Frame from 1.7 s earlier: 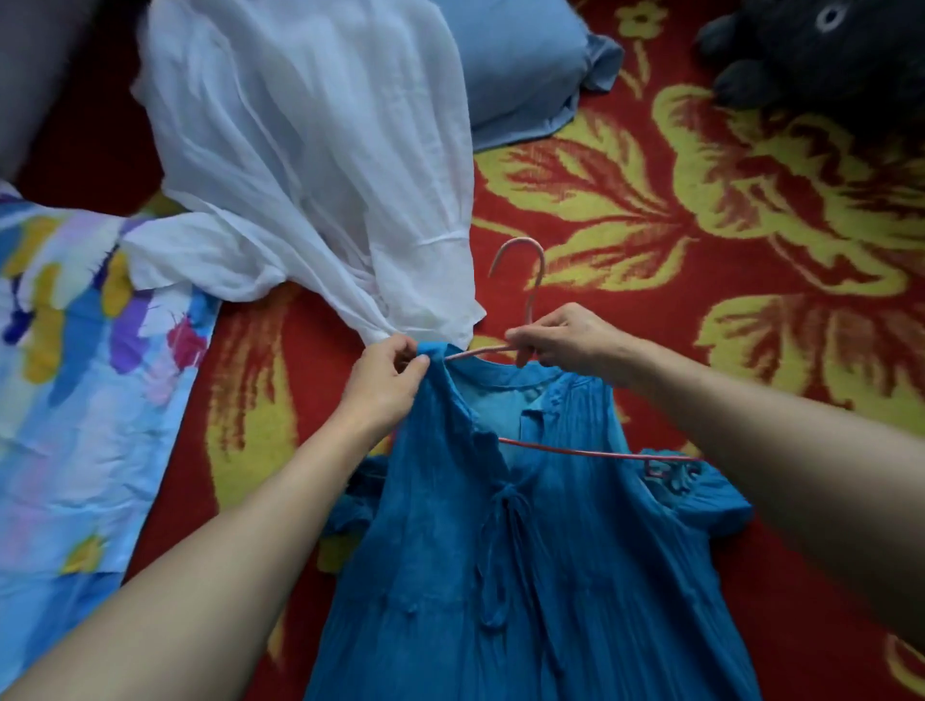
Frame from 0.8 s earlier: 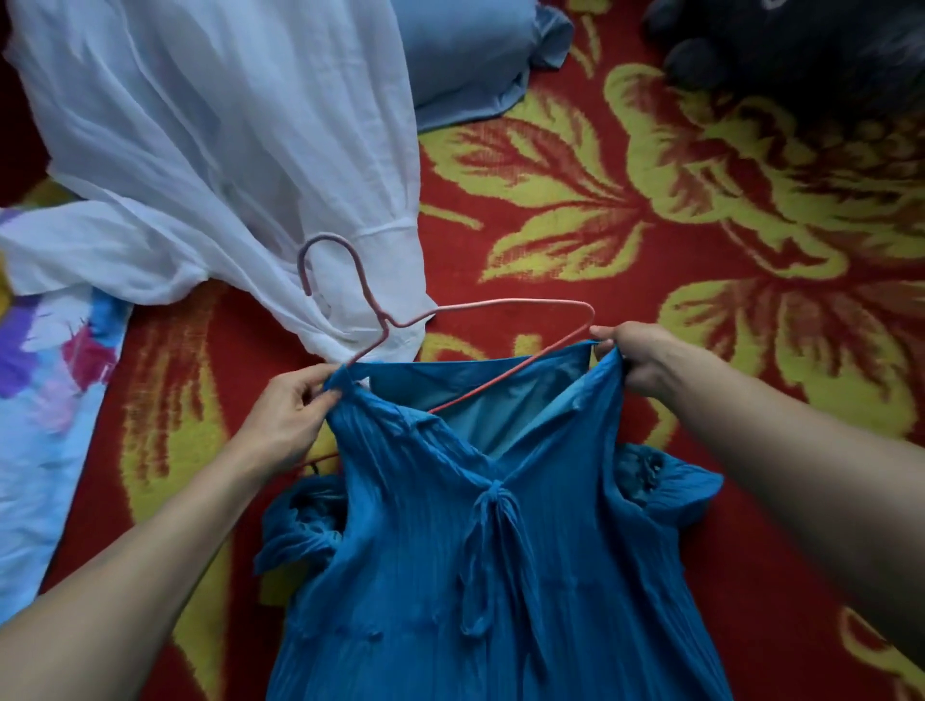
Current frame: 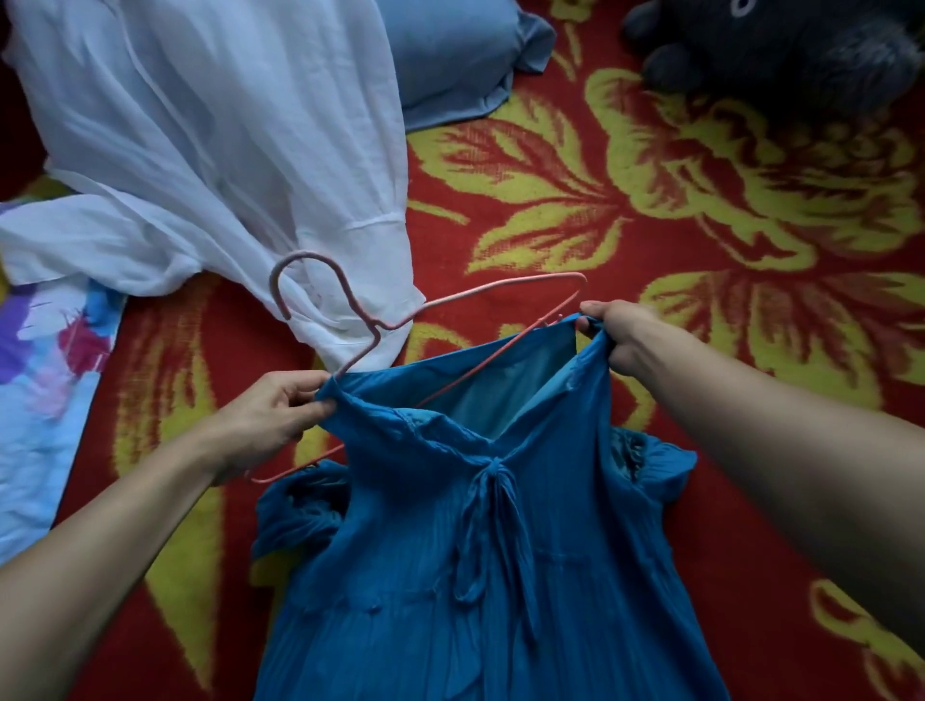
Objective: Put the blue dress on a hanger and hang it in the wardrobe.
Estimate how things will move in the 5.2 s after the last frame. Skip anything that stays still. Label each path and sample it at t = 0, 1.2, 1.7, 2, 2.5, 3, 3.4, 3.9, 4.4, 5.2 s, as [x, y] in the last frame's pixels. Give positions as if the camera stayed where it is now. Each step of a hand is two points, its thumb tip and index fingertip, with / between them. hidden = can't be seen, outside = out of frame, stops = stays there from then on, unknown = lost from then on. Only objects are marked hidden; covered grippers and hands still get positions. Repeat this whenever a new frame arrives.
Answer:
blue dress: [488, 535] [492, 528] outside hidden hidden hidden hidden hidden hidden hidden
pink hanger with small hooks: [412, 354] [489, 310] hidden hidden hidden hidden hidden hidden hidden hidden
left hand: [343, 399]/[371, 389] [407, 310]/[417, 310] unknown
right hand: [580, 312]/[578, 311] [504, 267]/[522, 291] unknown

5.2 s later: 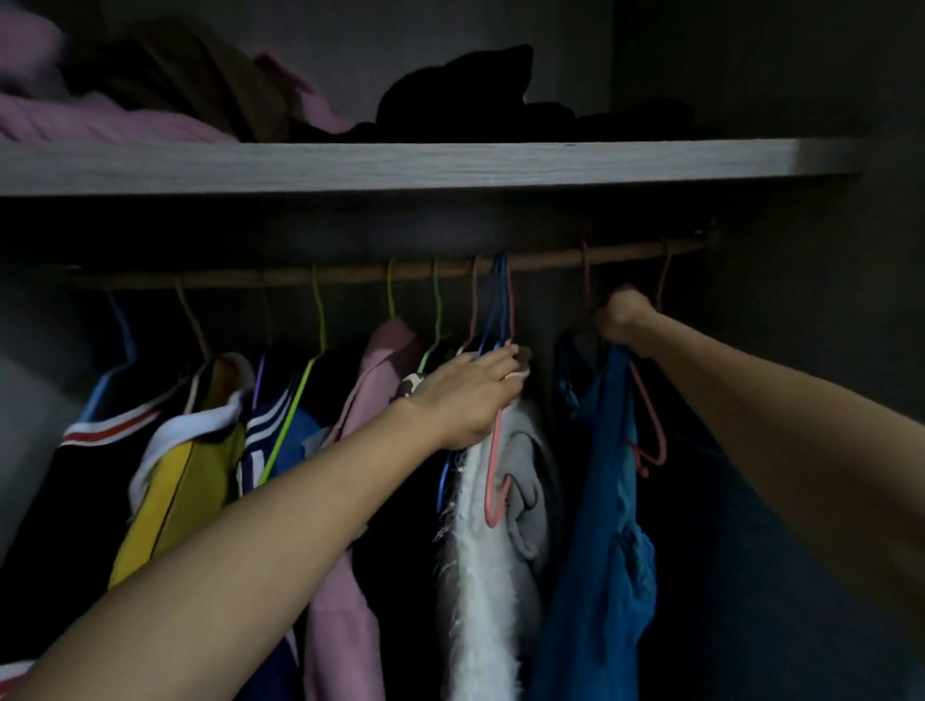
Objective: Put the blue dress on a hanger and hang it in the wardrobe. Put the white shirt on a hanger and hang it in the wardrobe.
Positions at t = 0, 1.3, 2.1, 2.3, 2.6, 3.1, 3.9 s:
blue dress: [600, 535] [654, 668] hidden hidden hidden hidden hidden
thin pink hanger: [661, 289] [921, 539] hidden hidden hidden hidden hidden
fuzzy white sweater: [481, 564] [578, 634] hidden hidden hidden hidden hidden
left hand: [501, 394]/[521, 378] [730, 436]/[736, 408] unknown
right hand: [592, 319]/[604, 316] outside unknown

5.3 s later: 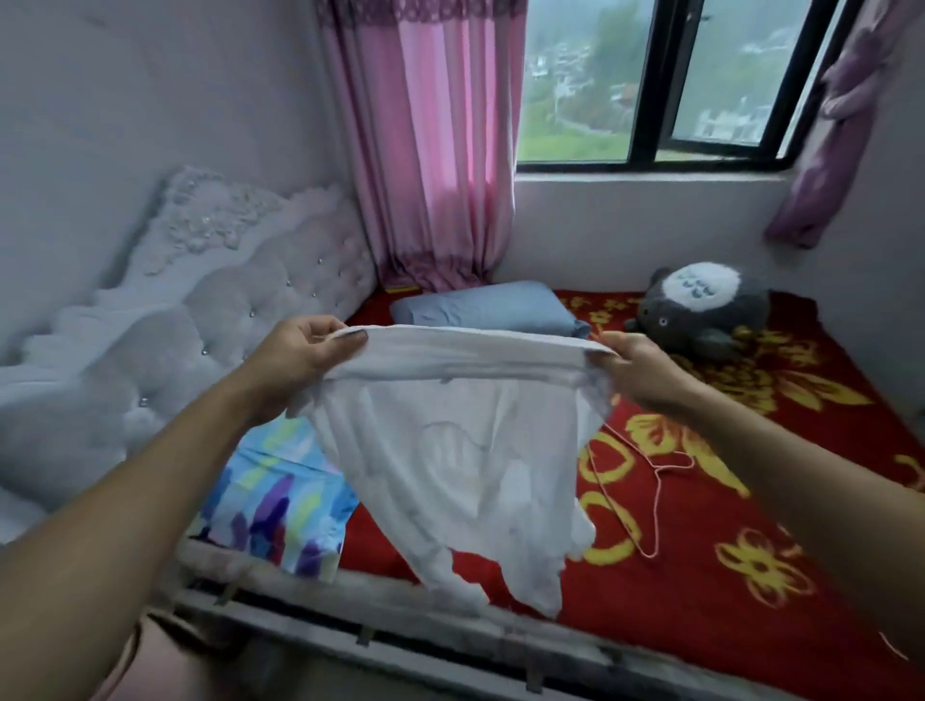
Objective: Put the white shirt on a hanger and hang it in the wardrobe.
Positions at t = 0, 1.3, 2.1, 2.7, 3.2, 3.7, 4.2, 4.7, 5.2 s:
thin pink hanger: [636, 477] [636, 477] [634, 458] [599, 396] [681, 450] [677, 494] stops
white shirt: [462, 455] [573, 498] [558, 521] [554, 502] [579, 454] [588, 525] [574, 498] [493, 578] [487, 594]
left hand: [371, 335]/[365, 351] [470, 395]/[476, 396] [487, 453]/[464, 446] [490, 411]/[485, 419] [569, 469]/[580, 471] [562, 456]/[565, 456] [537, 458]/[522, 445] [386, 522]/[381, 521] [386, 457]/[388, 460]
right hand: [587, 354]/[596, 372] [640, 406]/[639, 414] [639, 474]/[663, 480] [609, 388]/[605, 396] [698, 434]/[701, 445] [679, 497]/[714, 498] [595, 465]/[589, 466] [511, 516]/[514, 535] [577, 469]/[579, 479]

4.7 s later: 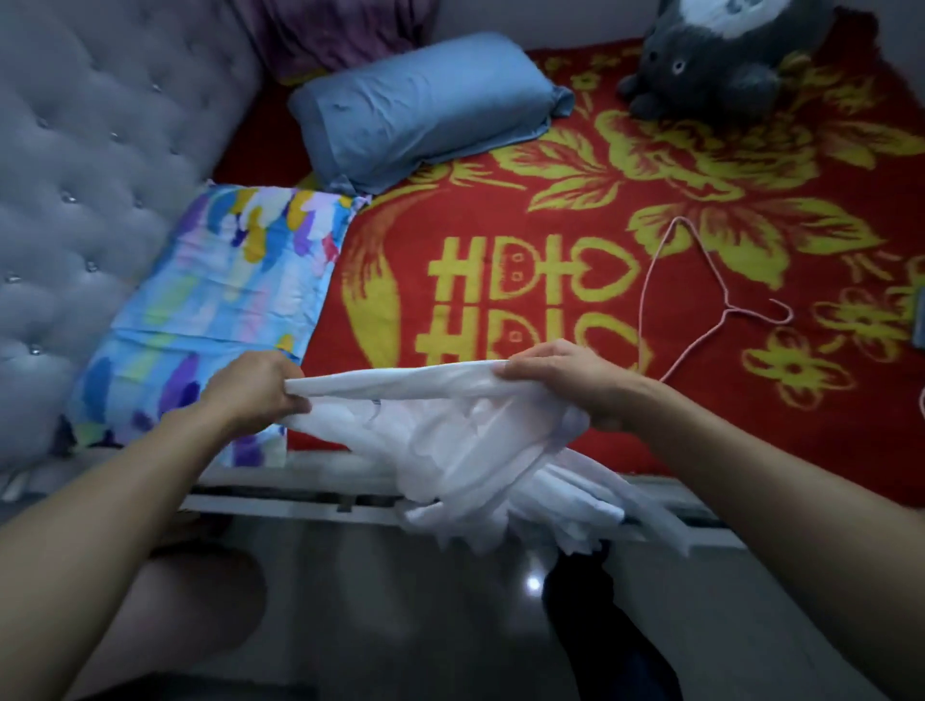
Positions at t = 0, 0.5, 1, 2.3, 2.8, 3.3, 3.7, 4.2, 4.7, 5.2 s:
thin pink hanger: [691, 304] [691, 304] [691, 304] [548, 290] [473, 308] [478, 287] [472, 263] [473, 162] outside hidden
white shirt: [477, 455] [463, 514] [515, 360] [496, 350] [464, 348] [477, 349] [469, 321] [451, 243] outside hidden
left hand: [305, 407]/[292, 409] [246, 312]/[245, 317] [423, 234]/[412, 243] [432, 248]/[424, 256] [436, 286]/[430, 291] [445, 283]/[436, 288] [436, 260]/[421, 269] [395, 171]/[375, 185] outside unknown
right hand: [494, 373]/[501, 399] [629, 274]/[632, 293] [608, 231]/[598, 235] [544, 257]/[550, 282] [476, 262]/[474, 282] [543, 280]/[549, 284] [480, 243]/[486, 240] [483, 106]/[487, 124] outside unknown

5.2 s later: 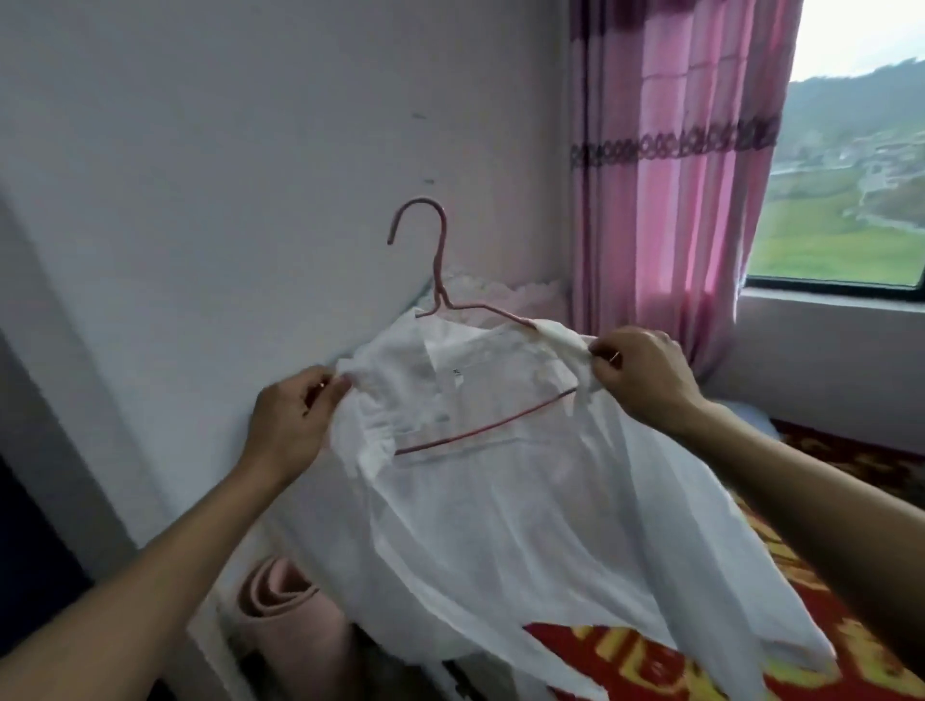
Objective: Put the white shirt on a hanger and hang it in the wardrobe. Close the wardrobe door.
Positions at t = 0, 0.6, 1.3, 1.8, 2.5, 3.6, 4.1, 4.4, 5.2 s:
thin pink hanger: [455, 354] outside outside outside outside outside outside stops
white shirt: [528, 499] outside [94, 587] [58, 537] [110, 555] outside outside stops
left hand: [349, 374]/[337, 402] outside outside outside outside outside unknown
right hand: [599, 360]/[594, 364] [4, 558]/[66, 486] outside outside outside outside outside unknown

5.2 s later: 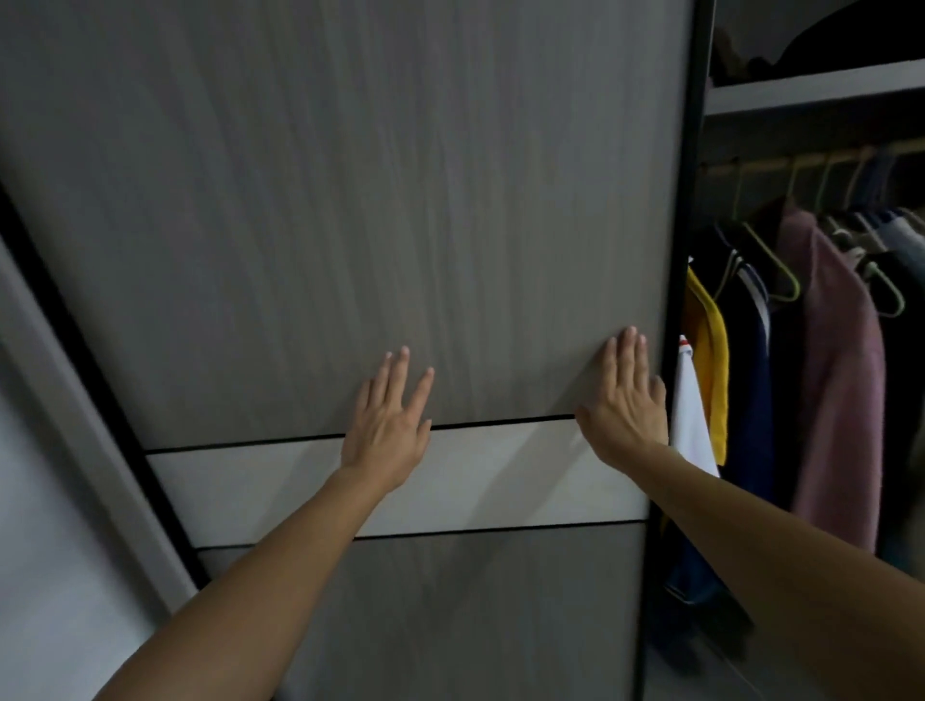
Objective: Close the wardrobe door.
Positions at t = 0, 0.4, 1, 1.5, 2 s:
grey sliding wardrobe door: [390, 347] [411, 333] [495, 329] [621, 300] [747, 288]
left hand: [426, 418]/[423, 366] [467, 400]/[459, 354] [573, 398]/[586, 358] [723, 385]/[748, 356] [875, 372]/[905, 348]
right hand: [580, 399]/[618, 338] [608, 397]/[650, 340] [725, 385]/[777, 327] [885, 357]/outside outside

